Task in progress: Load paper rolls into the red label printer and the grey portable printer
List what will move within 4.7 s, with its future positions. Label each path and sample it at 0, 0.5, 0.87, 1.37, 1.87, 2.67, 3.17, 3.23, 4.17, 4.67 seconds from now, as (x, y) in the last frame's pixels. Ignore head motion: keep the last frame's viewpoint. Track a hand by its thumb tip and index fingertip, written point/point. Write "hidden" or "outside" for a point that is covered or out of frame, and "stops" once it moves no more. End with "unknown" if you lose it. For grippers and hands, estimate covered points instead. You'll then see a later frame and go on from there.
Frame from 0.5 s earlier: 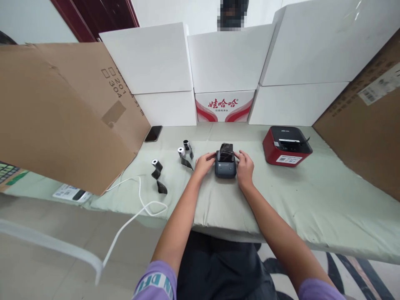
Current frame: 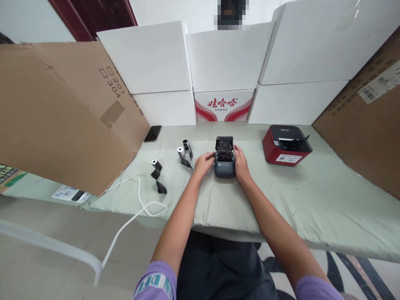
black paper roll with white core: (156, 166) (156, 166) (156, 166) (156, 166) (156, 166) (153, 164) (227, 151) (233, 142) (228, 152) (225, 154)
black paper roll with white core: (224, 155) (224, 155) (224, 156) (230, 142) (172, 151) (171, 157) stops
right hand: (236, 150)/(233, 145) (235, 150)/(226, 160) (229, 158)/(227, 154) (229, 149)/(232, 141) (171, 151)/(170, 145) (158, 162)/(150, 162) (223, 149)/(224, 147) (234, 146)/(232, 148) (233, 160)/(228, 154) (231, 157)/(228, 152)

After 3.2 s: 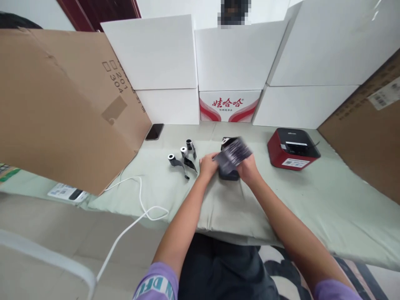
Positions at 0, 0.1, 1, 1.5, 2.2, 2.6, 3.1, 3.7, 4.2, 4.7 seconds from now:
black paper roll with white core: (235, 153) (241, 144) (234, 154) (231, 156) (231, 151) (230, 154) hidden hidden hidden hidden
right hand: (231, 151)/(231, 149) (243, 149)/(239, 150) (239, 163)/(235, 157) (238, 160)/(235, 154) (235, 151)/(237, 147) (235, 157)/(231, 154) (241, 147)/(237, 143) (234, 160)/(230, 147) (233, 160)/(232, 145) (230, 184)/(237, 161)

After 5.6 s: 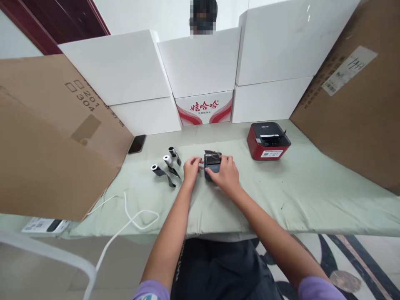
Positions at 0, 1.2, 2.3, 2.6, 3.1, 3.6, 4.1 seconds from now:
grey portable printer: (212, 165) (236, 142) stops
red label printer: (268, 141) (268, 141) (228, 164) (209, 166) (208, 169) stops
left hand: (200, 158)/(202, 160) (204, 159)/(206, 162) (200, 153)/(206, 149) (196, 156)/(200, 148) (197, 156)/(202, 148) (195, 174)/(195, 152) (196, 176)/(193, 153)
right hand: (209, 167)/(219, 159) (244, 149)/(260, 133) (216, 180)/(255, 160) (195, 182)/(227, 164) (196, 188)/(228, 168) (223, 147)/(222, 142) (218, 156)/(213, 151)

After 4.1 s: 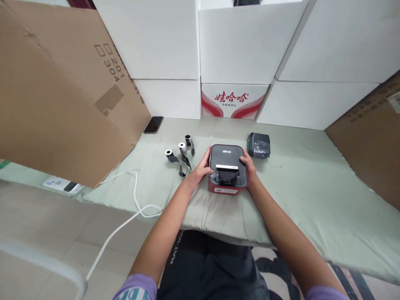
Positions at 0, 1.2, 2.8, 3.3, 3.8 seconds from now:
black paper roll with white core: hidden (226, 168) (194, 136) (152, 166) (155, 167)
left hand: (212, 172)/(212, 147) (213, 172)/(214, 146) (206, 154)/(212, 148) (208, 160)/(216, 145) (208, 155)/(210, 153)

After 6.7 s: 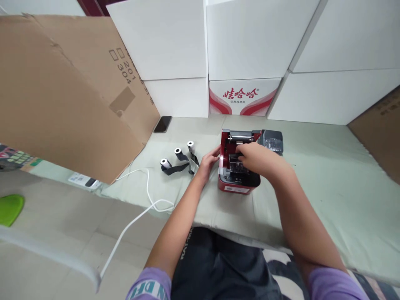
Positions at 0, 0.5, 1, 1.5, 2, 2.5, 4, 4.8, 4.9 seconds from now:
left hand: (219, 159)/(224, 146) (220, 160)/(224, 146) (238, 170)/(237, 173) (237, 161)/(236, 164) (240, 158)/(239, 162) (239, 161)/(237, 166) (239, 162)/(239, 167) (223, 162)/(221, 151) (224, 162)/(222, 151)
right hand: (244, 157)/(238, 158) (237, 158)/(231, 159) (256, 129)/(251, 138) (247, 148)/(250, 152) (248, 155)/(247, 138) (247, 159)/(248, 138) (247, 160)/(250, 138) (247, 158)/(249, 142) (247, 158)/(249, 142)

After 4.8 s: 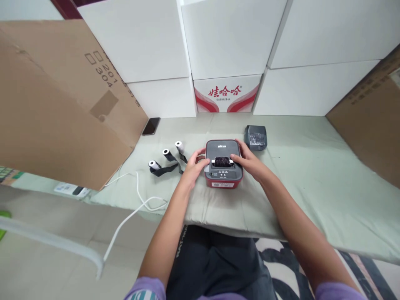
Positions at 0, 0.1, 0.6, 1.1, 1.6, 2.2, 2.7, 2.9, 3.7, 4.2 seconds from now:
grey portable printer: (256, 137) (256, 137) (256, 137) (256, 137) (256, 137) (245, 141) (213, 166) (215, 164) stops
red label printer: (223, 163) (224, 164) (224, 167) (304, 151) (295, 146) stops
left hand: (209, 160)/(207, 150) (210, 160)/(208, 150) (213, 171)/(210, 157) (305, 177)/(279, 138) (274, 181)/(272, 172) (226, 154)/(228, 153) (211, 146)/(214, 146) (207, 148)/(211, 146) (199, 166)/(207, 157) (198, 167)/(206, 159)
right hand: (230, 155)/(233, 139) (230, 155)/(232, 139) (235, 173)/(241, 154) (322, 154)/(315, 145) (304, 145)/(307, 131) (234, 140)/(252, 126) (203, 160)/(216, 144) (217, 151)/(220, 142) (223, 149)/(221, 145) (224, 149)/(221, 145)

